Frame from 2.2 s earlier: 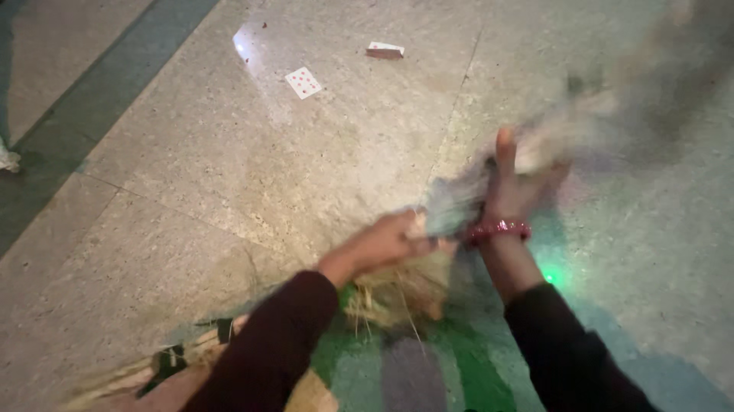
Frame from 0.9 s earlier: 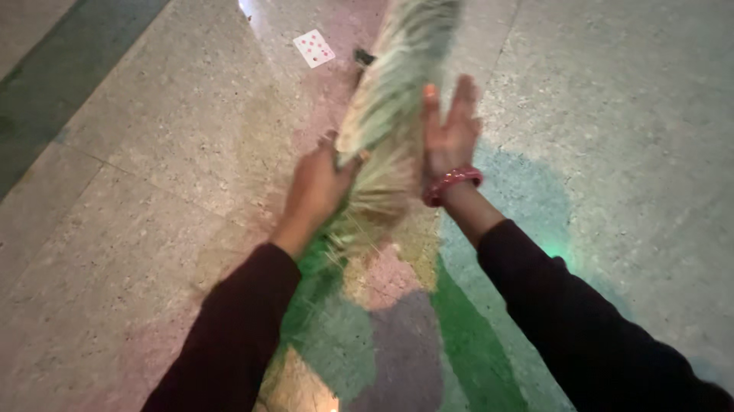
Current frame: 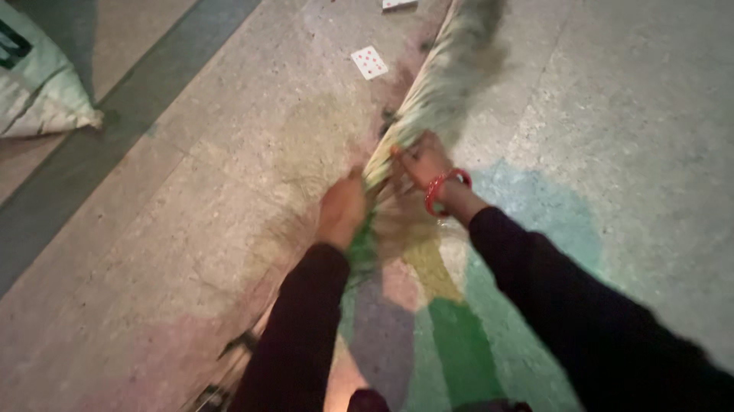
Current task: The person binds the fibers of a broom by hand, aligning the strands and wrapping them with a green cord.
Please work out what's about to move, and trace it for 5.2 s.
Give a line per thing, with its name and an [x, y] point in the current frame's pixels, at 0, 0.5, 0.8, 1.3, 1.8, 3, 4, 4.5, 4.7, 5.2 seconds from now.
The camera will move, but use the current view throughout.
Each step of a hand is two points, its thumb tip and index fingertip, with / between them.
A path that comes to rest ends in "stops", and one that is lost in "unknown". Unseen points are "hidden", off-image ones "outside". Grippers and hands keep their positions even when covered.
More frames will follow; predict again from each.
straw broom with green ties: [384, 183] [563, 201] [533, 234] [495, 185] [656, 221] [724, 151] [540, 148] [661, 137] [688, 182] [577, 163]
left hand: [374, 185]/[358, 181] [572, 199]/[538, 178] [536, 222]/[501, 212] [515, 168]/[477, 157] [691, 202]/[655, 182] outside/[711, 126] [536, 155]/[512, 146] [667, 114]/[668, 89] [700, 168]/[703, 154] [561, 160]/[559, 148]
right hand: [397, 148]/[421, 140] [580, 139]/[592, 152] [521, 181]/[532, 189] [486, 115]/[514, 87] [673, 154]/[703, 164] outside [519, 113]/[557, 89] [688, 44]/outside [705, 119]/outside [551, 135]/[593, 106]

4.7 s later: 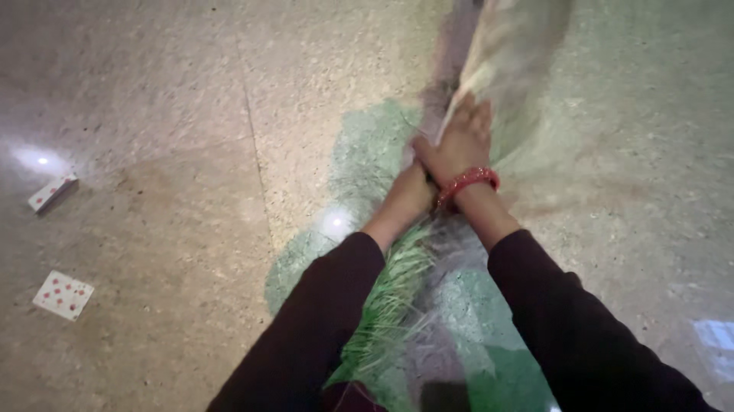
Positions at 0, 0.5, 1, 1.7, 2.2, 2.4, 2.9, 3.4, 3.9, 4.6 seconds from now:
straw broom with green ties: [442, 195] [361, 220] [354, 200] [415, 162] [350, 124] [418, 87] [453, 111] [358, 142] [410, 76] [498, 92]
left hand: [440, 178]/[435, 158] [345, 231]/[337, 215] [342, 189]/[330, 172] [404, 167]/[396, 158] [336, 114]/[317, 109] [410, 56]/[397, 36] [448, 103]/[434, 103] [342, 142]/[326, 144] [397, 39]/[387, 30] [487, 75]/[483, 77]
right hand: [412, 140]/[469, 97] [320, 213]/[333, 161] [311, 157]/[327, 87] [376, 129]/[395, 117] [303, 90]/[315, 23] [374, 21]/outside [417, 93]/[424, 81] [309, 134]/[294, 77] [363, 10]/outside [480, 55]/[500, 29]

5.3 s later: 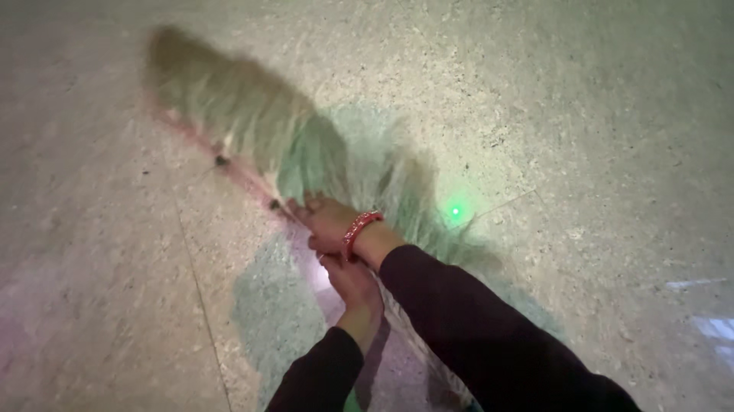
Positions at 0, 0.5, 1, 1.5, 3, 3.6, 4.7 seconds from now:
straw broom with green ties: [350, 229] [461, 179] [437, 214] [350, 223] [386, 200] [442, 183] [435, 168]
left hand: [323, 251]/[336, 231] [436, 173]/[432, 158] [419, 208]/[417, 205] [327, 235]/[327, 231] [361, 198]/[356, 196] [418, 169]/[425, 163] [404, 125]/[385, 122]
right hand: [316, 242]/[289, 197] [393, 164]/[373, 97] [400, 199]/[405, 149] [301, 227]/[285, 179] [333, 197]/[316, 145] [406, 167]/[415, 152] [379, 110]/[379, 47]

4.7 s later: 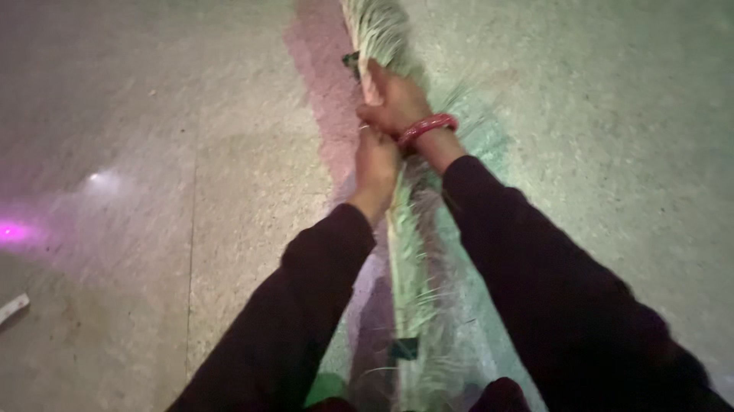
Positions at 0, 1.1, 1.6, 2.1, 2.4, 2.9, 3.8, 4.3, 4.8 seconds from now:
straw broom with green ties: [407, 172] [426, 179] [425, 156] [456, 159] [406, 151] [350, 146] [376, 144] [358, 123] [428, 130]
left hand: [386, 127]/[375, 122] [405, 172]/[404, 166] [412, 140]/[411, 140] [448, 141]/[449, 139] [388, 145]/[387, 143] [330, 147]/[329, 146] [359, 153]/[361, 152] [338, 106]/[333, 110] [411, 127]/[417, 130]
right hand: [361, 110]/[373, 55] [388, 157]/[402, 118] [378, 118]/[379, 66] [414, 117]/[439, 95] [370, 126]/[384, 93] [309, 140]/[304, 96] [336, 135]/[348, 112] [308, 85]/[307, 37] [390, 108]/[401, 88]

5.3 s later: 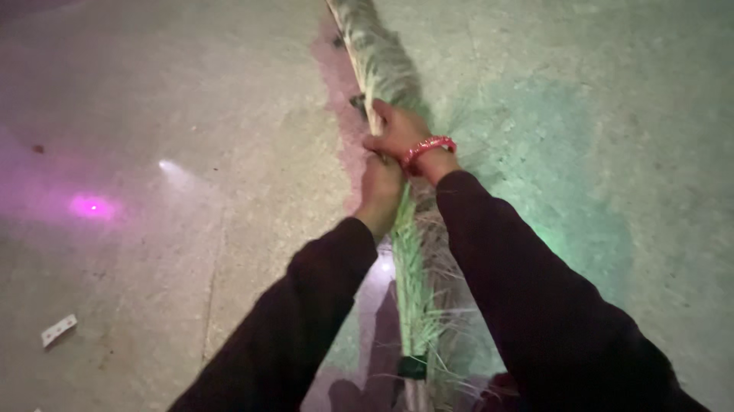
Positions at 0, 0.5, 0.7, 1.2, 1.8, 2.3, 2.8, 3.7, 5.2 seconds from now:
straw broom with green ties: [407, 177] [492, 180] [531, 196] [477, 187] [401, 149] [487, 157] [386, 153] [410, 130] [434, 128]
left hand: [392, 148]/[386, 158] [482, 138]/[472, 141] [526, 165]/[521, 171] [465, 176]/[467, 176] [380, 148]/[395, 144] [472, 140]/[481, 136] [371, 156]/[374, 145] [395, 124]/[401, 124] [432, 103]/[439, 101]
right hand: [367, 144]/[375, 104] [460, 113]/[478, 65] [501, 133]/[528, 104] [442, 155]/[459, 118] [358, 138]/[351, 91] [440, 125]/[458, 97] [349, 140]/[353, 102] [367, 108]/[374, 81] [400, 87]/[416, 72]

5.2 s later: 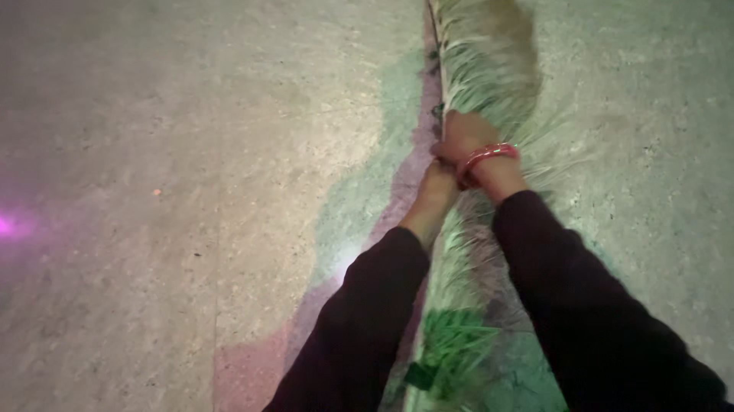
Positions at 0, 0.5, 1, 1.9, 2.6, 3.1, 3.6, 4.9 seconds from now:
straw broom with green ties: [470, 189] [369, 192] [437, 161] [442, 158] [501, 160] [416, 105] [548, 146] [373, 94]
left hand: [462, 155]/[467, 151] [348, 182]/[348, 174] [421, 143]/[434, 137] [428, 141]/[435, 137] [485, 164]/[485, 162] [412, 99]/[404, 97] [529, 130]/[535, 129] [349, 97]/[354, 92]
right hand: [436, 147]/[452, 127] [326, 176]/[328, 145] [407, 130]/[403, 119] [399, 128]/[398, 84] [459, 143]/[472, 109] [365, 88]/[357, 35] [510, 110]/[535, 95] [331, 91]/[309, 55]

